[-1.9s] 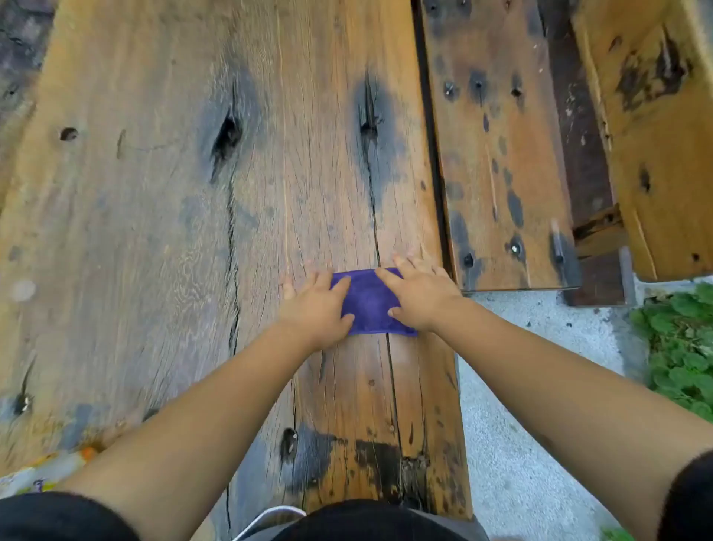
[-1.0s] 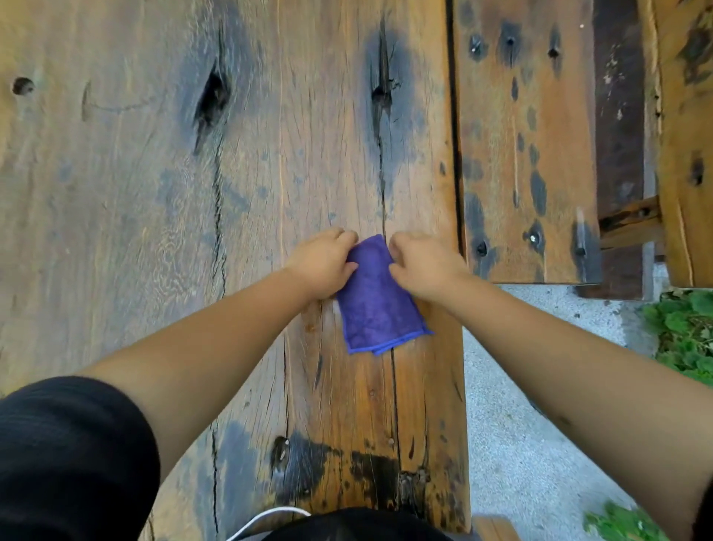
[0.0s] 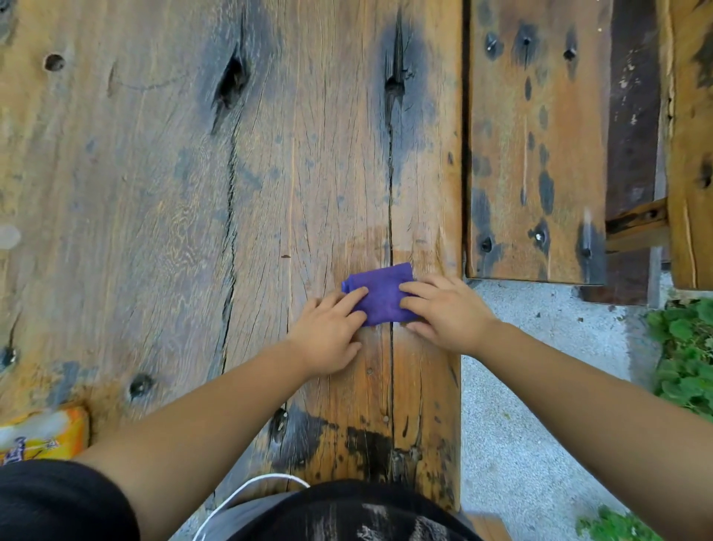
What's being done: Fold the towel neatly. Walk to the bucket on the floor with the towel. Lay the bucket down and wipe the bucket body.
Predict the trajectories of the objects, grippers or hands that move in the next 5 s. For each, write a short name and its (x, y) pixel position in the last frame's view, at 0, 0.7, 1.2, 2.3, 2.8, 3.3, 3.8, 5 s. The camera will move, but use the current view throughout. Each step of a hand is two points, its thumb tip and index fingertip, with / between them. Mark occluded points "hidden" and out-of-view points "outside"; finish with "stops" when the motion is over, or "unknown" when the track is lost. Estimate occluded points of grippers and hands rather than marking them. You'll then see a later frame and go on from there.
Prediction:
purple towel: (381, 294) (389, 301) (456, 407) outside outside (645, 500) (629, 486) (605, 419)
black bucket with silver rim: (594, 401) (594, 401) (594, 401) (594, 401) (594, 401) (594, 401) (587, 404) (571, 415)
left hand: (358, 343)/(360, 319) (378, 302)/(370, 291) (440, 411)/(441, 385) outside outside (622, 479)/(634, 476) (590, 437)/(588, 430) (574, 428)/(594, 403)
right hand: (409, 327)/(404, 307) (401, 310)/(406, 290) (484, 414)/(497, 382) outside outside (649, 503)/(658, 508) (631, 484)/(647, 496) (599, 417)/(617, 416)

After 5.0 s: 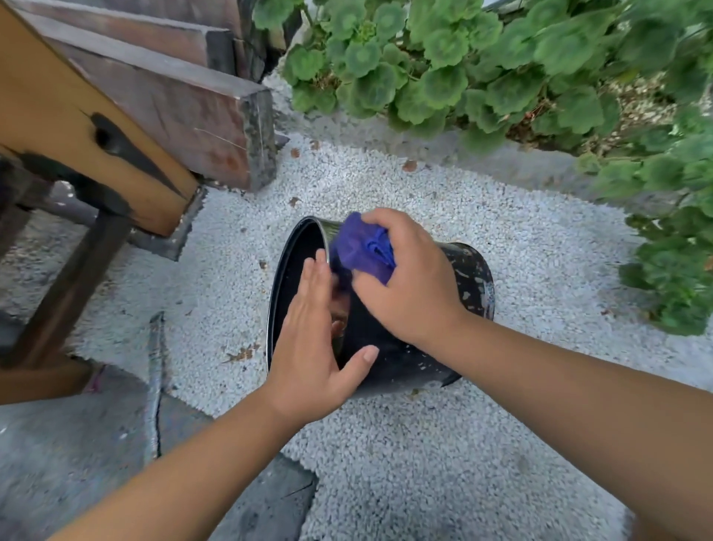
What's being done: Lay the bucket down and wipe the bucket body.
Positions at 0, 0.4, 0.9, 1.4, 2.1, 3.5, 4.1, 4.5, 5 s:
purple towel: (364, 250) (334, 259) (416, 262) (371, 264) (317, 277) (342, 280) (429, 276) (418, 263) (346, 271)
black bucket with silver rim: (377, 307) (372, 308) (360, 313) (357, 315) (364, 310) (365, 299) (358, 300) (361, 296) (356, 315)
left hand: (378, 335)/(330, 258) (359, 337)/(317, 268) (356, 310)/(296, 246) (326, 309)/(281, 251) (321, 296)/(288, 239) (332, 308)/(302, 249) (331, 335)/(298, 273) (335, 305)/(305, 241) (345, 305)/(312, 248)
right hand: (355, 264)/(361, 219) (326, 258)/(337, 229) (411, 254)/(421, 235) (366, 266)/(379, 240) (312, 287)/(324, 250) (333, 290)/(343, 265) (419, 288)/(430, 262) (414, 264)/(426, 236) (345, 282)/(352, 250)

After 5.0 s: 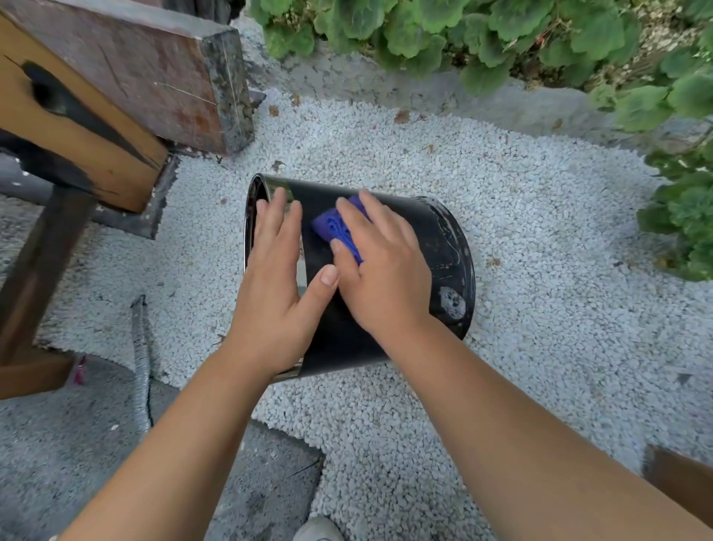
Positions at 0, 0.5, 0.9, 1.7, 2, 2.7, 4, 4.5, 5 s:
purple towel: (340, 229) (428, 232) (347, 231) (411, 239) (422, 229) (317, 224) (426, 232) (422, 233) (335, 212)
black bucket with silver rim: (354, 277) (353, 279) (349, 276) (349, 277) (357, 266) (366, 284) (367, 276) (365, 283) (364, 260)
left hand: (341, 261)/(298, 202) (333, 292)/(306, 230) (332, 293)/(289, 218) (321, 312)/(296, 245) (332, 302)/(323, 227) (331, 262)/(293, 206) (322, 275)/(299, 175) (336, 327)/(294, 246) (304, 264)/(277, 195)
right hand: (339, 240)/(345, 204) (426, 239)/(439, 209) (343, 236)/(347, 200) (405, 249)/(418, 220) (420, 234)/(432, 202) (319, 239)/(326, 198) (428, 240)/(435, 209) (425, 241)/(434, 209) (334, 226)/(338, 185)

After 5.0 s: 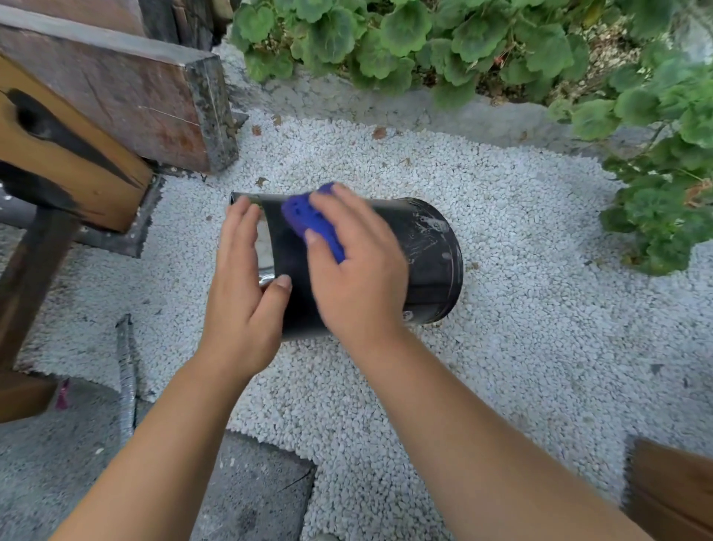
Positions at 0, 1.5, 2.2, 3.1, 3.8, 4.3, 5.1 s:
purple towel: (313, 221) (373, 223) (412, 225) (332, 193) (392, 206) (451, 209) (420, 221)
left hand: (285, 271)/(258, 207) (316, 267)/(287, 199) (314, 274)/(288, 204) (311, 264)/(311, 219) (293, 267)/(263, 221) (324, 256)/(303, 201) (289, 256)/(278, 193)
right hand: (313, 234)/(315, 196) (394, 205)/(399, 160) (405, 249)/(400, 221) (329, 213)/(320, 172) (384, 226)/(380, 197) (443, 219)/(445, 192) (404, 248)/(403, 217)

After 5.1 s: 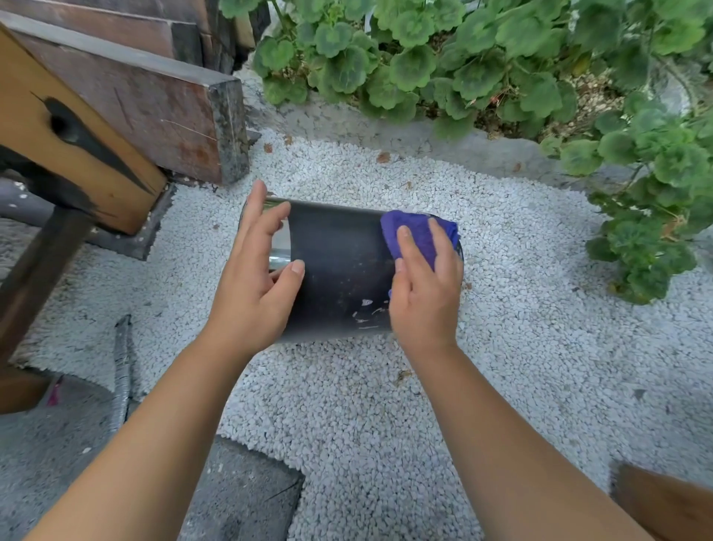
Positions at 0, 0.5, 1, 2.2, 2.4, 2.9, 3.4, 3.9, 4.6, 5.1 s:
purple towel: (418, 238) (445, 241) (348, 222) (386, 238) (337, 248) (375, 242) (423, 243) (335, 241) (429, 261) (341, 238)
black bucket with silver rim: (345, 271) (351, 265) (348, 287) (343, 291) (342, 291) (342, 287) (345, 281) (339, 291) stops
left hand: (297, 261)/(291, 203) (317, 296)/(304, 238) (302, 258)/(308, 221) (319, 258)/(293, 214) (312, 252)/(296, 213) (324, 250)/(297, 206) (305, 303)/(297, 248) (328, 267)/(294, 213) (346, 300)/(315, 230) (331, 299)/(296, 230)
right hand: (402, 261)/(402, 233) (427, 260)/(435, 229) (343, 250)/(343, 205) (382, 248)/(403, 205) (343, 265)/(365, 220) (371, 262)/(377, 230) (412, 258)/(422, 229) (321, 263)/(334, 228) (419, 275)/(431, 251) (329, 257)/(340, 217)

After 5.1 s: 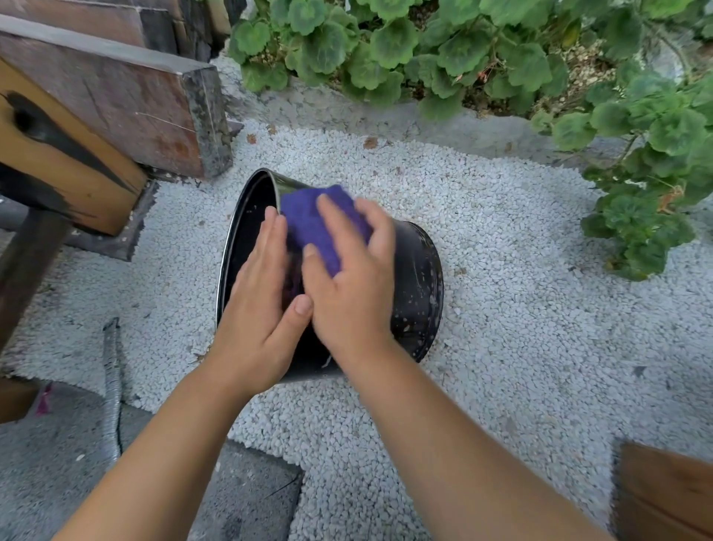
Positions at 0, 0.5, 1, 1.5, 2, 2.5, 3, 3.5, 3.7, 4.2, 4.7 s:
purple towel: (323, 224) (402, 254) (445, 241) (381, 206) (343, 237) (400, 237) (312, 257) (411, 264) (412, 260) (405, 231) (363, 239)
black bucket with silver rim: (329, 280) (324, 283) (324, 280) (326, 278) (324, 292) (327, 292) (322, 298) (327, 294) stops
left hand: (313, 288)/(275, 218) (308, 287)/(272, 220) (284, 318)/(268, 250) (294, 267)/(303, 217) (320, 296)/(266, 217) (328, 292)/(288, 224) (275, 275)/(255, 230) (294, 274)/(272, 223) (295, 276)/(273, 224) (301, 276)/(275, 223) (305, 275)/(278, 222)
right hand: (311, 245)/(321, 202) (391, 272)/(400, 245) (446, 243)/(461, 223) (377, 211)/(395, 178) (327, 260)/(339, 220) (406, 255)/(405, 221) (324, 291)/(314, 254) (407, 288)/(410, 255) (413, 279)/(416, 247) (413, 227)/(417, 207) (343, 260)/(355, 219)

